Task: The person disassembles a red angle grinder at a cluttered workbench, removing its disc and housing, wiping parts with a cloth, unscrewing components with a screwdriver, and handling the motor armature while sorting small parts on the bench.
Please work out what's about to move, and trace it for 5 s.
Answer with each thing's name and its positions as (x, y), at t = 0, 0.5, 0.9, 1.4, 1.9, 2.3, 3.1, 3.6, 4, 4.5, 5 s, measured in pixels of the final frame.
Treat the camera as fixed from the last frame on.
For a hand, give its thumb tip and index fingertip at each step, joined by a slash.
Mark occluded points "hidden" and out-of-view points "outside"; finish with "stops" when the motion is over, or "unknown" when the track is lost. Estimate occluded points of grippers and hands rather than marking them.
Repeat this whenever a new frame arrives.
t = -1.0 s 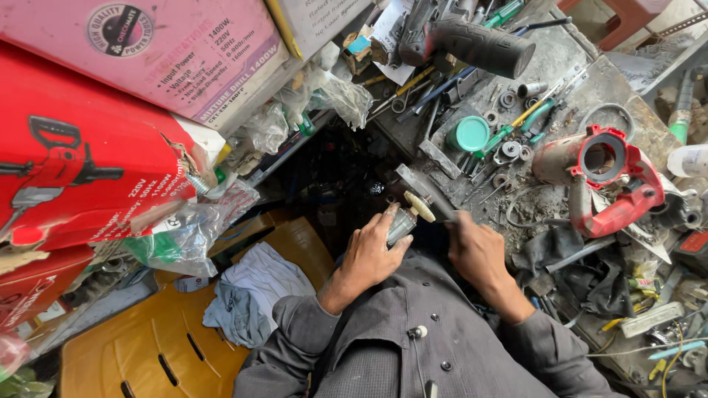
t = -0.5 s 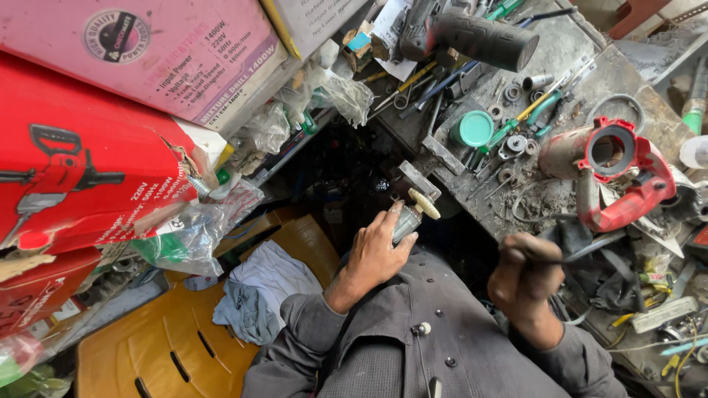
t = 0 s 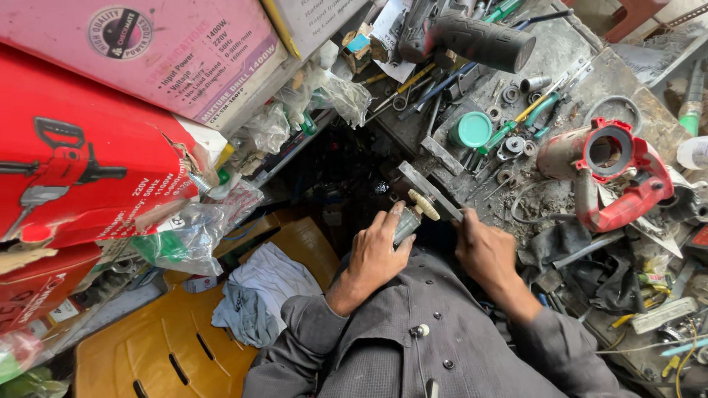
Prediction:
long flat metal bar: (436, 196) (593, 330) (499, 234) (438, 198) (571, 290) (454, 198) (607, 324) (472, 193) (587, 274) (470, 186) (605, 311)
left hand: (411, 236)/(401, 198) (395, 231)/(405, 200) (408, 237)/(400, 197) (411, 238)/(404, 199) (411, 238)/(404, 199) (409, 238)/(406, 201) (412, 239)/(406, 199) (415, 237)/(403, 198) stops
right hand: (471, 233)/(476, 230) (519, 258)/(508, 238) (483, 233)/(489, 228) (446, 229)/(463, 232) (500, 238)/(501, 235) (490, 238)/(499, 239) (521, 253)/(516, 240) (485, 225)/(488, 225) (533, 248)/(519, 242) (479, 224)/(486, 225) (506, 236)/(507, 236)

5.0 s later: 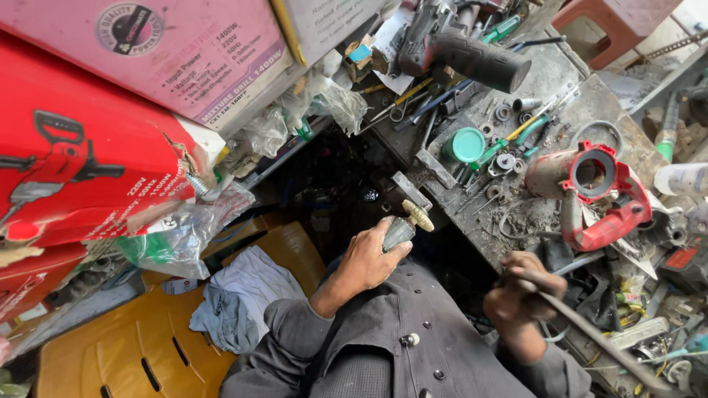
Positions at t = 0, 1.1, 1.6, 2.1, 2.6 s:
long flat metal bar: (586, 328) (438, 212) (577, 334) (485, 227) (510, 278)
left hand: (407, 244)/(395, 217) (406, 245)/(392, 214) (382, 236)/(394, 209) (380, 236)/(394, 209) (387, 243)/(393, 207)
right hand: (494, 251)/(495, 251) (461, 247)/(468, 246) (495, 253)/(497, 248) (478, 238)/(481, 241) (471, 248)/(474, 247)

